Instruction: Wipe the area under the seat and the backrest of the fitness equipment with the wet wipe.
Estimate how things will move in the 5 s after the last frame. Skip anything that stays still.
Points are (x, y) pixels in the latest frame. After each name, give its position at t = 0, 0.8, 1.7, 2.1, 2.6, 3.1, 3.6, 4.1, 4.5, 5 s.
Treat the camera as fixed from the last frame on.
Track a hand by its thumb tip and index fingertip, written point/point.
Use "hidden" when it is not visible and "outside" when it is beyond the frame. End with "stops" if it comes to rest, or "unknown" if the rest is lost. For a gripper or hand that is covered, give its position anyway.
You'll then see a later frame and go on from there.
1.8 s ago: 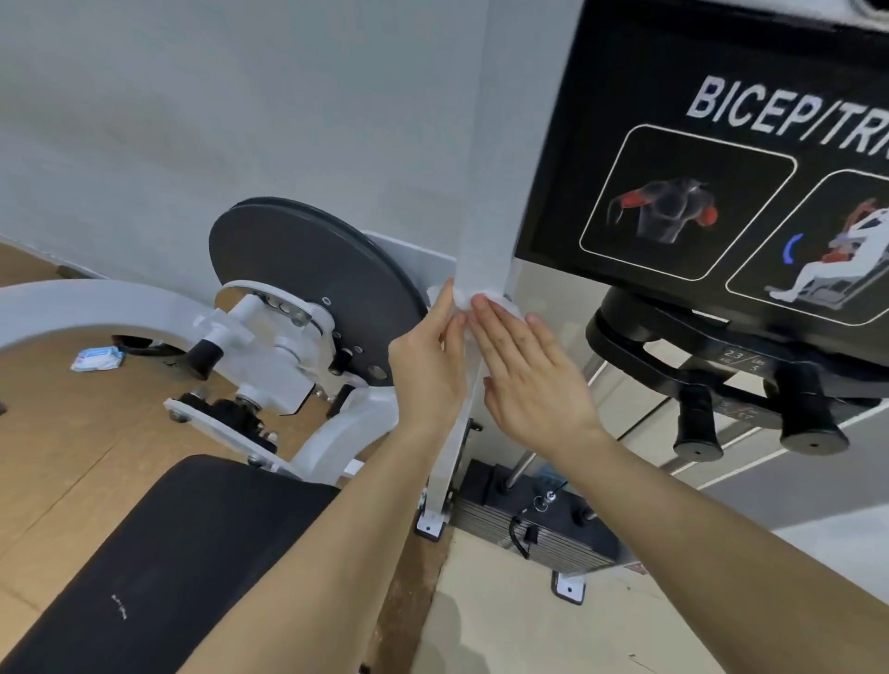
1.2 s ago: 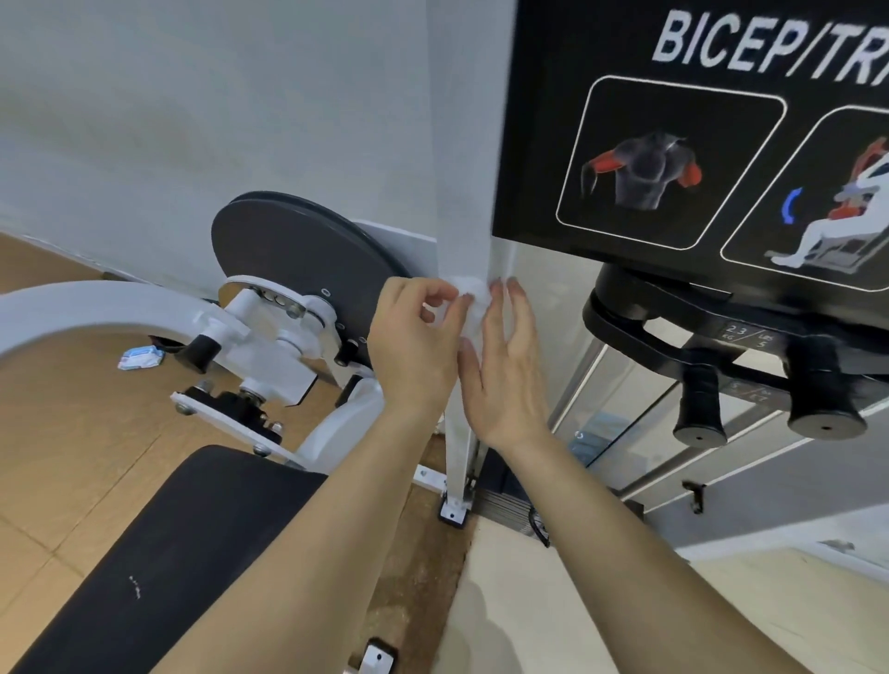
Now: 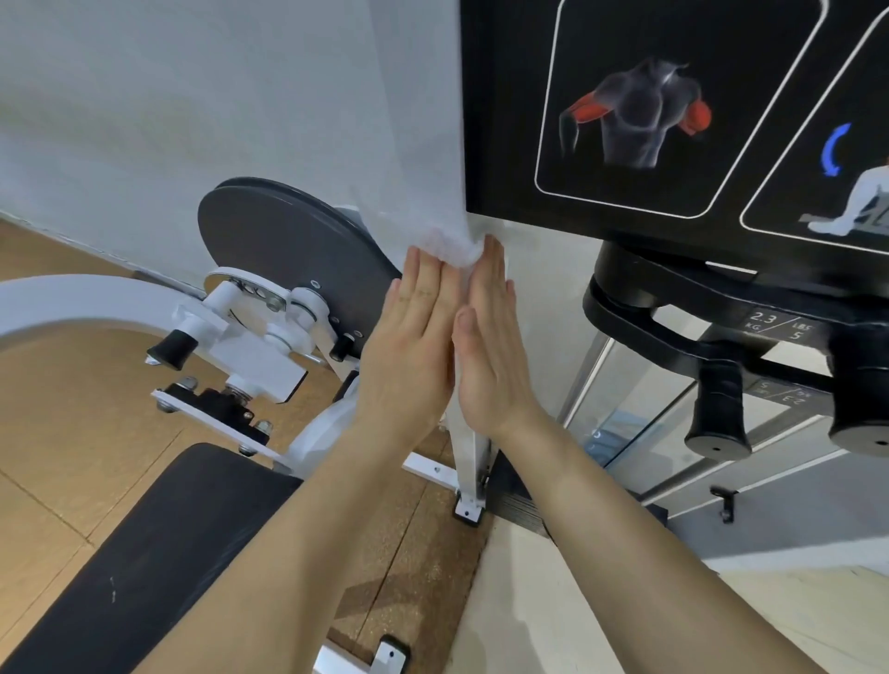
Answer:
white wet wipe: (451, 250) (450, 274) (435, 325) (449, 358) (463, 366) (473, 378) (475, 390) (478, 404) (478, 402) (481, 412)
left hand: (454, 315)/(439, 249) (415, 290)/(432, 275) (417, 348)/(423, 321) (425, 389)/(433, 352) (437, 367)/(455, 376) (442, 381)/(438, 363) (448, 396)/(434, 369) (457, 418)/(467, 412) (452, 425)/(443, 414) (450, 426)/(457, 433)
right hand: (461, 300)/(479, 243) (432, 263)/(488, 214) (445, 316)/(495, 280) (454, 360)/(496, 334) (452, 365)/(488, 331) (458, 384)/(498, 351) (457, 393)/(499, 363) (465, 406)/(494, 370) (467, 404)/(494, 371) (462, 421)/(494, 390)

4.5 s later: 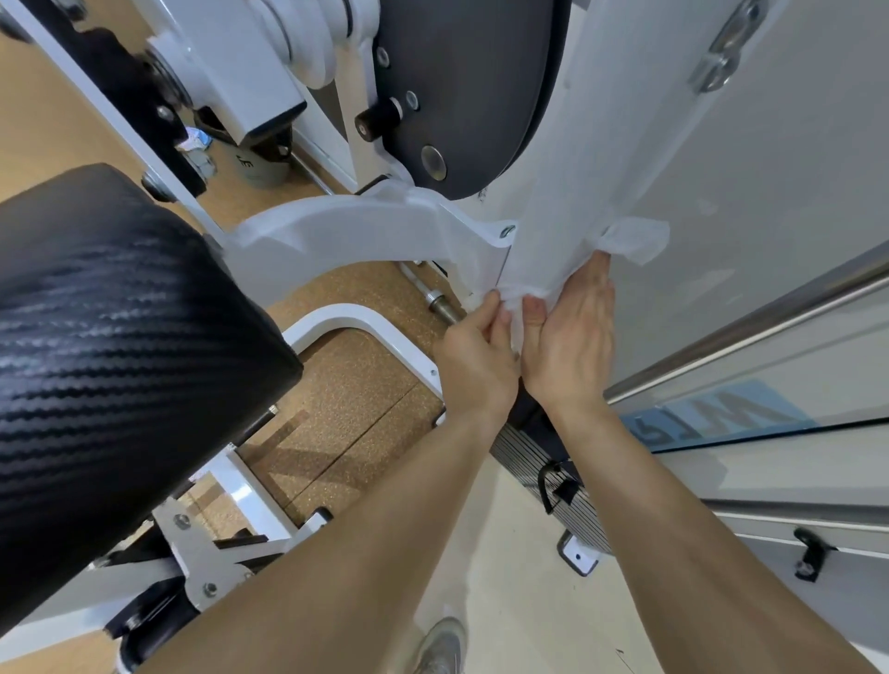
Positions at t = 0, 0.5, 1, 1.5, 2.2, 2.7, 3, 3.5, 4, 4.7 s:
white wet wipe: (553, 289) (542, 310) (533, 325) (526, 341) (523, 345) (514, 355) (507, 363) (512, 361) (499, 376) (497, 376)
left hand: (502, 307)/(491, 288) (490, 313)/(495, 328) (487, 324)/(492, 330) (480, 342)/(484, 357) (479, 342)/(484, 353) (481, 353)/(482, 359) (476, 355)/(471, 373) (474, 354)/(475, 370) (469, 370)/(463, 388) (469, 371)/(469, 382)
right hand: (535, 285)/(594, 253) (511, 311)/(570, 289) (505, 320)/(557, 298) (499, 346)/(545, 326) (498, 354)/(542, 335) (495, 357)/(530, 342) (487, 359)/(527, 344) (487, 357)/(531, 342) (480, 377)/(518, 367) (482, 378)/(511, 367)

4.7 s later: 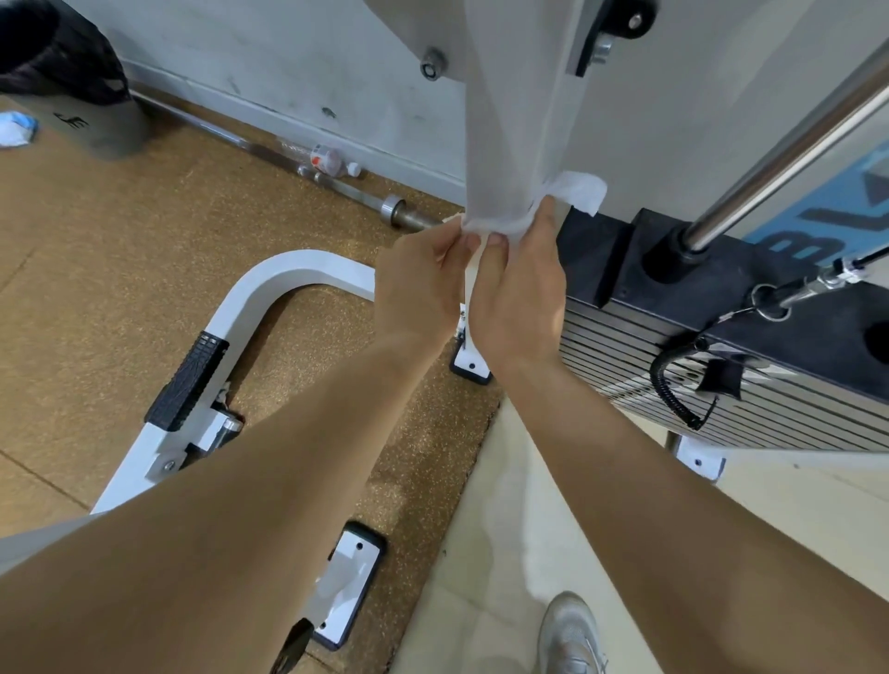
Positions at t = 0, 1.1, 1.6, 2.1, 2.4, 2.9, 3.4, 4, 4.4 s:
white wet wipe: (528, 217) (502, 265) (491, 301) (485, 323) (482, 320) (484, 333) (482, 330) (483, 338) (482, 342)
left hand: (473, 228)/(480, 252) (466, 261)/(469, 291) (467, 296)/(471, 316) (468, 318)/(472, 323) (466, 308)/(478, 315) (467, 333)/(471, 347) (464, 324)/(466, 344) (465, 335)/(470, 345) (467, 337)/(469, 343)
right hand: (501, 231)/(547, 194) (492, 269)/(526, 241) (488, 302)/(512, 279) (482, 323)/(504, 307) (485, 323)/(505, 303) (484, 336)/(495, 321) (485, 335)/(499, 316) (484, 343)/(495, 326) (483, 346)/(496, 331)

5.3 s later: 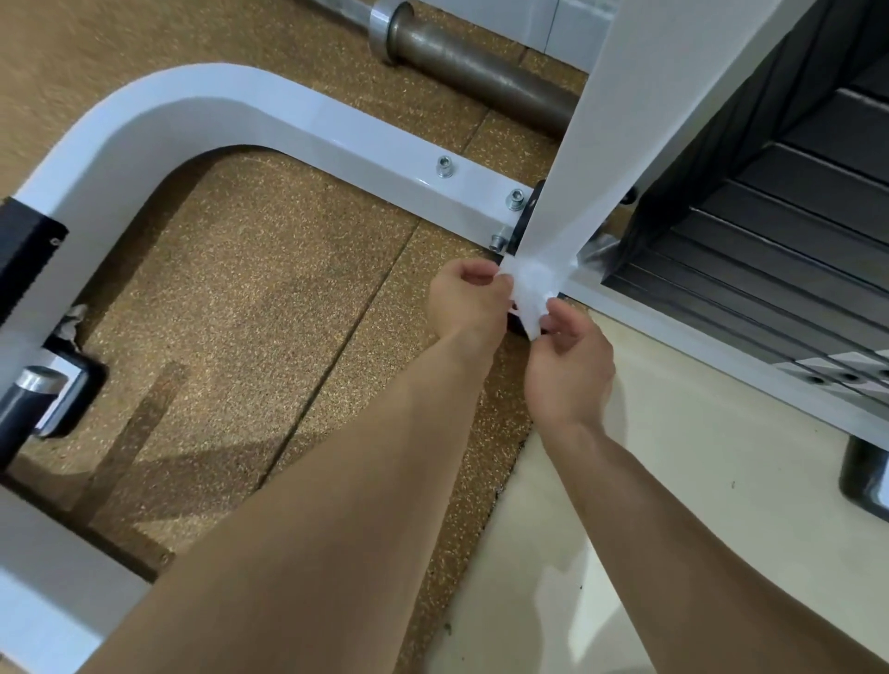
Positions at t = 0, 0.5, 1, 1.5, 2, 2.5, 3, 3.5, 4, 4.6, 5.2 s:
white wet wipe: (538, 281) (558, 286) (580, 292) (558, 486) hidden hidden hidden hidden hidden hidden hidden
right hand: (550, 335)/(549, 295) (553, 348)/(536, 336) (557, 350)/(541, 344) (588, 459)/(556, 415) unknown

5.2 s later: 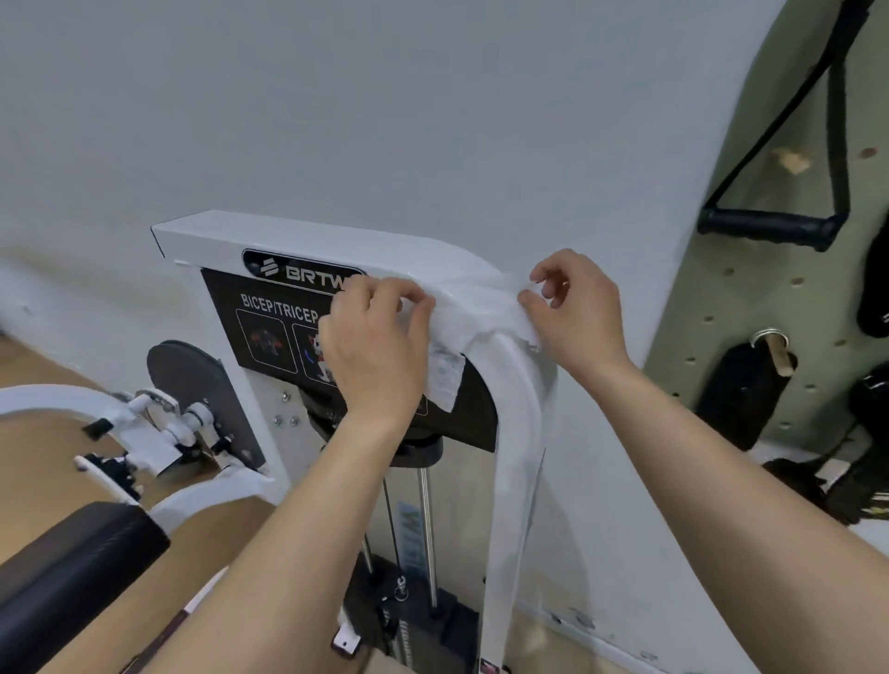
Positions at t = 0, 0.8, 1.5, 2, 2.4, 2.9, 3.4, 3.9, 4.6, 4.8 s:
white wet wipe: (469, 322) (497, 318) (476, 321) (480, 336) (495, 350) (516, 403) (521, 480) (508, 552) (507, 582) (507, 601)
left hand: (421, 300)/(414, 298) (477, 309)/(443, 294) (496, 341)/(431, 302) (507, 358)/(448, 310) (512, 367)/(457, 323) (538, 437)/(499, 384) (530, 511)/(502, 458) (518, 581)/(496, 550) (517, 605)/(492, 581) (514, 620)/(492, 599)
right hand: (526, 294)/(533, 279) (527, 281)/(530, 279) (519, 344)/(511, 300) (532, 353)/(533, 311) (538, 364)/(544, 321) (546, 424)/(564, 380) (536, 492)/(553, 447) (524, 563)/(537, 521) (515, 599)/(531, 560) (509, 610)/(528, 581)

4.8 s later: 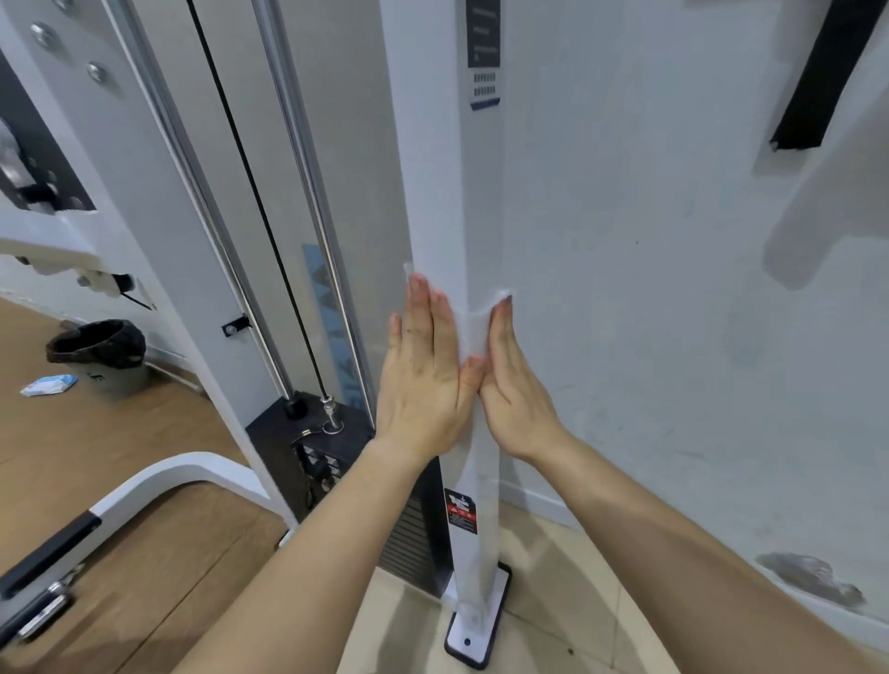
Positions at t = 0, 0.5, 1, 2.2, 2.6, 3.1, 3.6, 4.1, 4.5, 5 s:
white wet wipe: (465, 320) (466, 423) (471, 481) (475, 514) (471, 494) (473, 494) (471, 505) (476, 511) (475, 533) (475, 541)
left hand: (477, 348)/(428, 287) (482, 444)/(434, 403) (479, 500)/(444, 461) (482, 536)/(442, 487) (468, 492)/(421, 458) (471, 495)/(427, 463) (471, 510)/(432, 474) (460, 505)/(429, 470) (466, 524)/(455, 504) (464, 534)/(458, 517)
right hand: (473, 350)/(506, 299) (480, 437)/(504, 390) (477, 488)/(503, 443) (493, 531)/(496, 485) (487, 487)/(504, 445) (486, 492)/(502, 445) (489, 506)/(501, 460) (485, 500)/(503, 463) (484, 521)/(504, 480) (479, 535)/(505, 499)

